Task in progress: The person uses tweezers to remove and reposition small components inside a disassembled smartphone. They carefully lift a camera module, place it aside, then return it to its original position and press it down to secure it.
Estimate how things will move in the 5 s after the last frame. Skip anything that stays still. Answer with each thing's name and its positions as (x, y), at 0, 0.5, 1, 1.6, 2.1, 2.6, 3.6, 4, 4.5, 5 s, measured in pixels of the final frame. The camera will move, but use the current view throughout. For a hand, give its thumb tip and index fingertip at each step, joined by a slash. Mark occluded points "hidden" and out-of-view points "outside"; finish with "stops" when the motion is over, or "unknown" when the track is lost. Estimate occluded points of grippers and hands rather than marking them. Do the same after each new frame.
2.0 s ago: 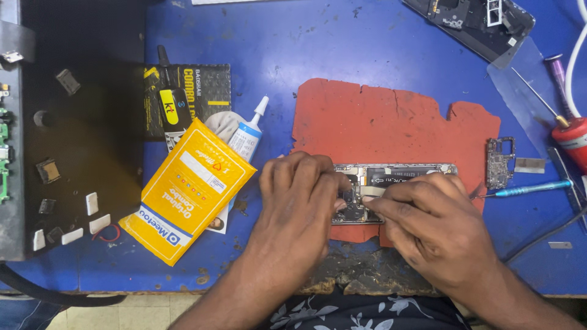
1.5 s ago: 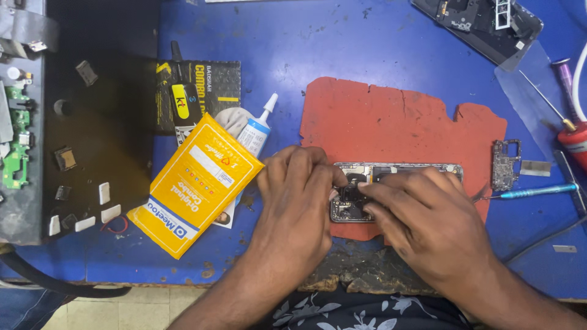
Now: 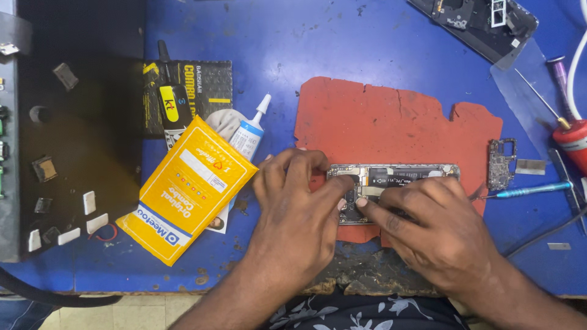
left hand: (332, 208)/(348, 184) (335, 207)/(347, 184) (330, 208)/(347, 185) (330, 206)/(346, 188) (331, 206)/(344, 187) (332, 207)/(346, 188) (328, 223)/(358, 202) (329, 241)/(354, 206) (335, 238)/(350, 210) (340, 243)/(352, 212)
right hand: (380, 240)/(363, 202) (402, 242)/(377, 191) (400, 264)/(369, 208) (386, 286)/(373, 215) (379, 299)/(369, 221) (370, 305)/(363, 218) (386, 302)/(357, 257) (388, 245)/(381, 215) (379, 239)/(367, 207) (394, 233)/(365, 206)

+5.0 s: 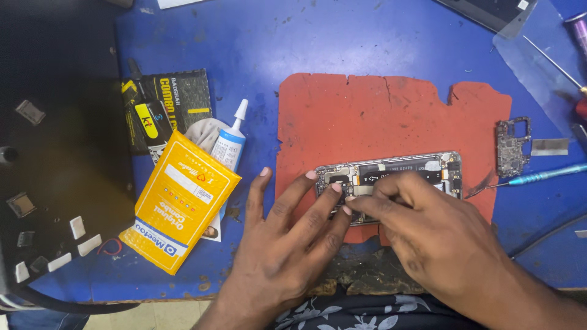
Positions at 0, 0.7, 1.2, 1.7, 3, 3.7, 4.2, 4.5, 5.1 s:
right hand: (391, 228)/(357, 202) (387, 218)/(356, 193) (386, 222)/(364, 202) (383, 224)/(360, 199) (384, 231)/(370, 205) (384, 238)/(361, 205) (396, 220)/(367, 198) (384, 226)/(360, 200) (384, 226)/(357, 199)

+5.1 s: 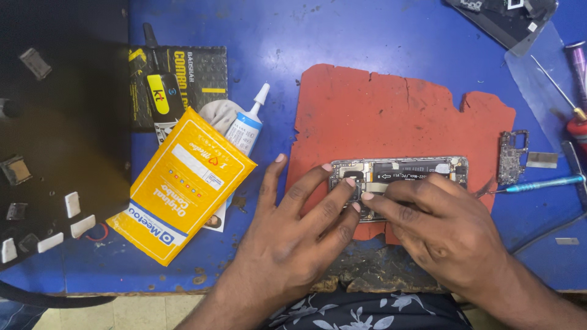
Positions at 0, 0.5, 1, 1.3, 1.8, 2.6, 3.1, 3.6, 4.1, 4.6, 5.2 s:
left hand: (340, 236)/(350, 209) (340, 236)/(347, 209) (339, 235)/(346, 210) (338, 233)/(346, 211) (338, 234)/(347, 210) (339, 236)/(345, 209) (336, 237)/(345, 209) (339, 235)/(345, 208) (335, 240)/(349, 214) (334, 237)/(343, 212) (334, 210)/(341, 170)
right hand: (391, 223)/(369, 196) (390, 237)/(368, 196) (394, 226)/(375, 201) (391, 230)/(376, 201) (394, 228)/(378, 200) (384, 232)/(372, 202) (394, 228)/(373, 198) (387, 230)/(371, 196) (385, 213)/(386, 198) (367, 209)/(378, 196) (435, 201)/(432, 192)

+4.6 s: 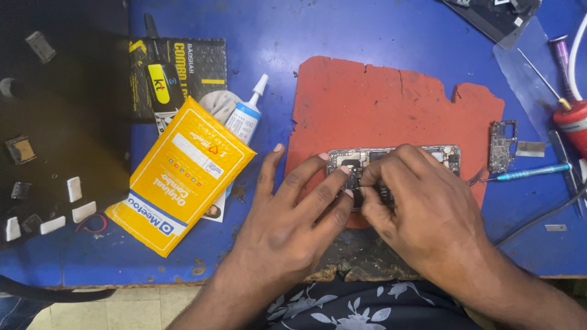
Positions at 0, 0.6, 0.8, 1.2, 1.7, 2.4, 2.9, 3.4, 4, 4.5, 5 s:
camera module: (349, 172) (349, 172) (349, 172) (349, 172) (349, 172) (349, 172) (355, 179) (344, 195) (308, 217) (295, 211) (322, 205)
left hand: (333, 223)/(342, 198) (333, 195)/(340, 155) (323, 186)/(343, 151) (310, 171)/(324, 143) (307, 177)/(314, 143) (344, 194)/(348, 160) (333, 202)/(357, 177) (327, 199)/(328, 196) (292, 208)/(307, 199) (295, 205)/(297, 193) (318, 202)/(325, 191)
right hand: (365, 196)/(375, 182) (431, 186)/(428, 177) (417, 198)/(413, 186) (349, 212)/(339, 186) (345, 213)/(334, 184) (436, 166)/(444, 152) (423, 175)/(431, 165) (431, 181)/(432, 170) outside (569, 250)/(567, 228) (522, 253)/(527, 245)

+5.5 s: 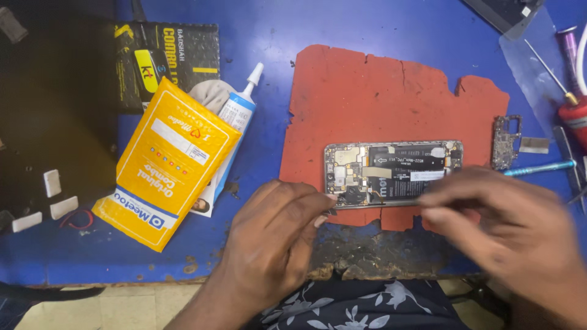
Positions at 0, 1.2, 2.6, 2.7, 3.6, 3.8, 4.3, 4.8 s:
disassembled smartphone: (393, 175) (393, 175) (411, 169) (410, 166) (382, 198) (382, 196) (387, 197) (388, 196)
camera module: (328, 211) hidden (330, 100) stops
left hand: (311, 220)/(325, 199) (310, 234)/(326, 204) (407, 176)/(411, 127) (420, 190)/(417, 126) (388, 250)/(411, 189) (395, 250)/(404, 183) (394, 245)/(395, 179) (392, 245)/(392, 181)
right hand: (437, 217)/(434, 204) (370, 199)/(384, 188) (433, 226)/(435, 220) (426, 232)/(429, 226) (449, 193)/(449, 180) (440, 194)/(443, 176) (417, 191)/(430, 176) (415, 188)/(430, 176)

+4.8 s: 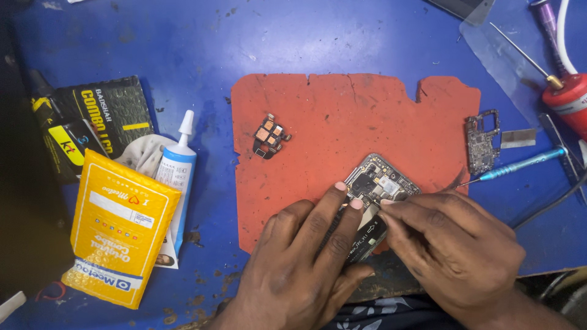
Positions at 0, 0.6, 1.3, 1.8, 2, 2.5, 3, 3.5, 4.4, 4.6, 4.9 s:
disassembled smartphone: (360, 218) (360, 219) (360, 217) (361, 218) (361, 217) (362, 218) (357, 219) (349, 227) stops
left hand: (366, 274)/(355, 208) (367, 271)/(353, 209) (366, 274)/(353, 209) (364, 274)/(354, 208) (365, 273)/(354, 207) (366, 274)/(354, 207) (358, 266)/(361, 205) (334, 274)/(356, 210) stops
right hand: (383, 211)/(395, 198) (381, 211)/(394, 200) (381, 209)/(392, 199) (385, 212)/(389, 197) (391, 211)/(384, 195) (394, 206)/(386, 194) (426, 196)/(421, 181) (404, 218)/(403, 205) (400, 218)/(394, 202) (406, 216)/(397, 202) (412, 207)/(405, 197)

